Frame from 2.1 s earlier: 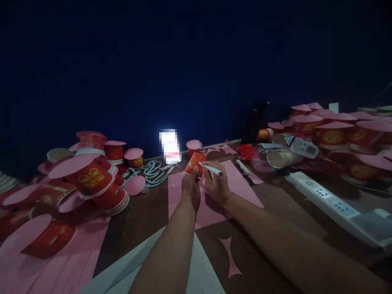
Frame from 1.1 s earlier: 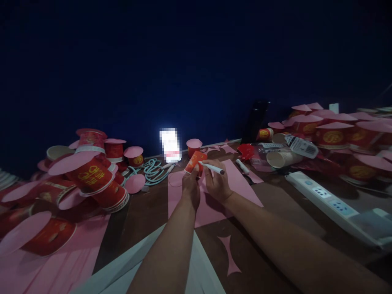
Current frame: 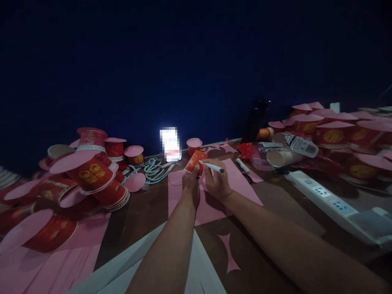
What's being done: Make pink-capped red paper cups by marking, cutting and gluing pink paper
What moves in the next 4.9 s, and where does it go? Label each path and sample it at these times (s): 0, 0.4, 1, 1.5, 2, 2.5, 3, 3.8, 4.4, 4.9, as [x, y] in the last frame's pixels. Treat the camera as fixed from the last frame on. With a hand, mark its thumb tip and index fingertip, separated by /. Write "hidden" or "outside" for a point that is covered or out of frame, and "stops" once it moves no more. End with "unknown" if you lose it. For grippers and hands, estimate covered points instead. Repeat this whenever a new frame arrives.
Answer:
left hand: [200, 164]/[199, 164] [200, 164]/[199, 164] [200, 164]/[199, 166] [197, 163]/[194, 158] [198, 163]/[198, 164] [198, 164]/[196, 162] [198, 164]/[197, 164] [197, 164]/[196, 160] [197, 165]/[196, 165] [197, 165]/[196, 165]

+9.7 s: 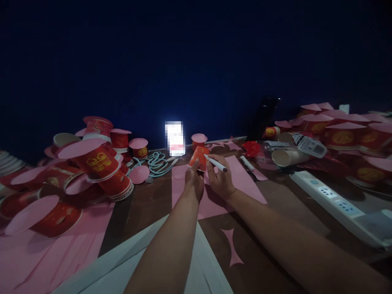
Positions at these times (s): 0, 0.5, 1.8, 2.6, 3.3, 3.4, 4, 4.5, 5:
left hand: [199, 158]/[199, 155] [199, 159]/[199, 155] [197, 158]/[198, 153] [196, 159]/[199, 155] [193, 158]/[195, 155] [192, 158]/[193, 155] [197, 162]/[194, 161] stops

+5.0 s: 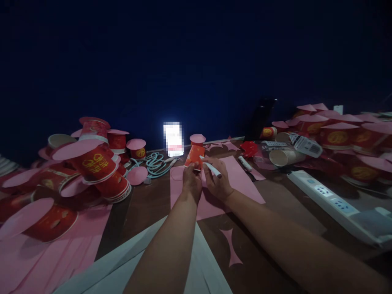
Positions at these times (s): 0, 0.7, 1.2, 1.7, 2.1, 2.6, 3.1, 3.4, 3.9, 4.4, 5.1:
white marker pen: [211, 167] [210, 167] [210, 166] [210, 167] [211, 167] [211, 167] [211, 167] [209, 171] [205, 176] [204, 175] [207, 170]
right hand: [205, 167]/[201, 161] [204, 168]/[200, 162] [205, 167]/[201, 161] [204, 167]/[201, 161] [205, 167]/[201, 162] [205, 166]/[202, 162] [205, 167]/[200, 163] [202, 171]/[197, 168] [197, 176]/[194, 171] [199, 174]/[195, 169] [204, 170]/[201, 162]

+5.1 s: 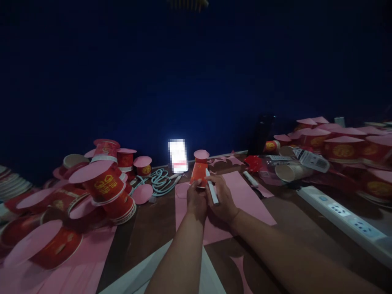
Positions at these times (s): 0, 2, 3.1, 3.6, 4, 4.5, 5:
white marker pen: [212, 189] [204, 195] [204, 195] [204, 195] [204, 195] [205, 194] [207, 191]
right hand: [209, 188]/[205, 180] [202, 199]/[197, 189] [203, 199]/[197, 187] [203, 201]/[197, 188] [204, 200]/[198, 188] [204, 198]/[198, 187] [205, 195]/[200, 184]

